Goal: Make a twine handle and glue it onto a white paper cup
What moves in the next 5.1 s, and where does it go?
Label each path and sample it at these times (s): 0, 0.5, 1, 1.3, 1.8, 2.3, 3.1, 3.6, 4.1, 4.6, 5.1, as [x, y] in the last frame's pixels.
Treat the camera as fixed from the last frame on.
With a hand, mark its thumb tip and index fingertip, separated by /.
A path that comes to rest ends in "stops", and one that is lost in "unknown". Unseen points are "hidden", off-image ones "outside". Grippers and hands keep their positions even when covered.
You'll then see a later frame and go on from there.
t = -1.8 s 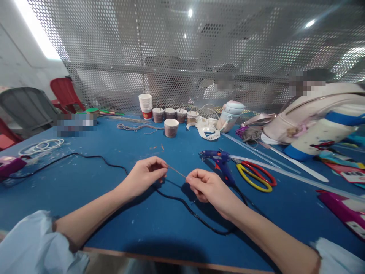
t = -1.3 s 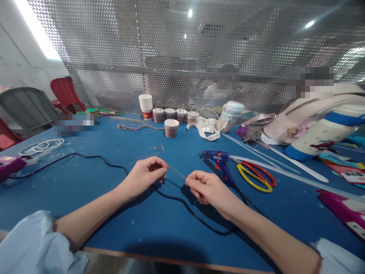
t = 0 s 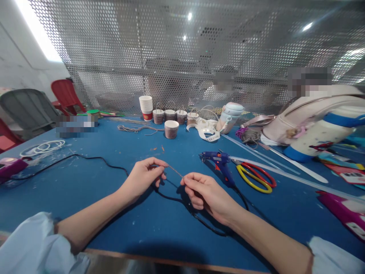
twine-wrapped handle strip: [179, 174] [177, 175] [178, 190] [172, 193] [165, 200] [164, 202] [161, 197] [157, 197] [156, 196] stops
blue hot glue gun: [220, 160] [220, 160] [220, 160] [220, 160] [216, 159] [215, 174] [214, 178] [211, 181] [213, 177] [210, 178] [213, 177]
left hand: [168, 167]/[167, 168] [170, 169]/[171, 168] [176, 171]/[172, 164] [172, 172]/[170, 166] [174, 180]/[172, 172] [175, 178]/[174, 175] [174, 179]/[174, 176] [169, 181]/[174, 177] [166, 182]/[174, 178] stops
right hand: [182, 178]/[182, 185] [179, 177]/[177, 182] [171, 180]/[170, 189] [205, 181]/[207, 191] [209, 161]/[213, 168] [202, 179]/[203, 183] [200, 182]/[211, 191] stops

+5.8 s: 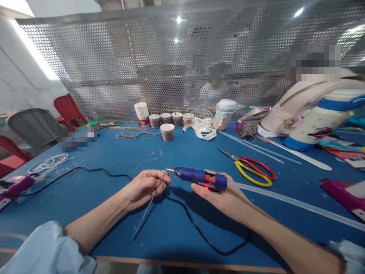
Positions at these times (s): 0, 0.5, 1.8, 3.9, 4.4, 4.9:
blue hot glue gun: [203, 177] [206, 176] [204, 176] [202, 158] stops
right hand: [192, 183]/[201, 190] [192, 183]/[203, 191] [192, 182]/[199, 188] [196, 159]/[195, 161] [216, 186]/[222, 193] [166, 173]/[162, 172]

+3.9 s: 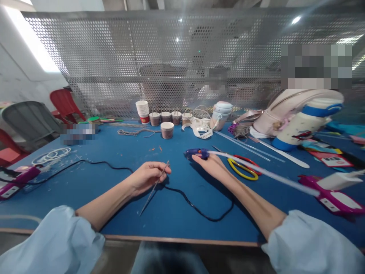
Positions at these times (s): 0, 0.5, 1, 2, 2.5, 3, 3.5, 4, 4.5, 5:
twine-wrapped handle strip: [154, 188] [154, 188] [154, 190] [157, 184] [164, 169] [165, 165] [167, 164] [168, 165] stops
left hand: [163, 176]/[170, 173] [161, 174]/[168, 170] [162, 177]/[170, 174] [166, 174]/[170, 173] [170, 167]/[168, 172] [169, 166]/[164, 170] [171, 166]/[165, 172] [169, 163]/[169, 172] [171, 168]/[164, 174] [172, 168]/[168, 170]
right hand: [193, 155]/[193, 157] [211, 178]/[215, 184] [167, 165]/[163, 165] [174, 161]/[177, 166] [177, 160]/[179, 165] [175, 164]/[177, 169] [173, 166]/[176, 171] stops

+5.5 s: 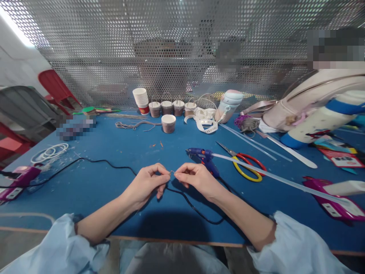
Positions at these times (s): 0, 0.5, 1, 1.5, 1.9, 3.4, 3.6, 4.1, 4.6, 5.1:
twine-wrapped handle strip: [170, 173] [169, 171] [170, 172] [170, 170] [166, 166] [147, 173] [149, 172] [154, 156] [158, 157] [159, 157]
red and yellow handled scissors: [241, 161] [241, 161] [241, 161] [241, 161] [241, 161] [267, 215] [233, 204] [185, 181] stops
left hand: [174, 176]/[168, 178] [172, 174]/[167, 174] [172, 173]/[169, 177] [173, 173]/[172, 170] [169, 168]/[167, 166] [159, 161]/[156, 160] [160, 161]/[157, 161] [156, 157]/[155, 158] [160, 159]/[158, 159] [161, 158]/[159, 161]
right hand: [174, 175]/[176, 178] [174, 174]/[177, 177] [175, 174]/[177, 176] [174, 174]/[176, 176] [179, 178]/[177, 176] [270, 230]/[258, 201] [224, 215]/[214, 183] [182, 185]/[182, 167] [178, 185]/[180, 167] [176, 186]/[177, 173]

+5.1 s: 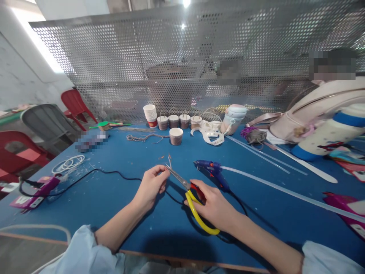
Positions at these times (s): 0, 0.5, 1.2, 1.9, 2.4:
twine-wrapped handle strip: [169, 169] [169, 172] [170, 171] [161, 167] hidden
red and yellow handled scissors: [194, 196] [195, 197] [197, 197] [200, 188] [203, 194]
left hand: [172, 170]/[169, 173] [171, 172]/[169, 172] [172, 173]/[171, 174] [164, 166]/[162, 168] [173, 187]/[177, 186]
right hand: [186, 200]/[187, 185] [186, 203]/[188, 182] [186, 202]/[188, 184] [194, 188]/[196, 177] [196, 191]/[199, 176]

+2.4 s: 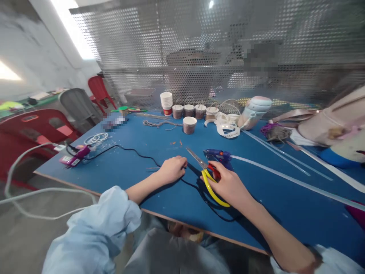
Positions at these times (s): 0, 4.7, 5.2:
red and yellow handled scissors: [209, 175] [258, 172] [258, 172]
left hand: [181, 170]/[186, 169] [176, 157]/[178, 158] [177, 157]/[177, 158]

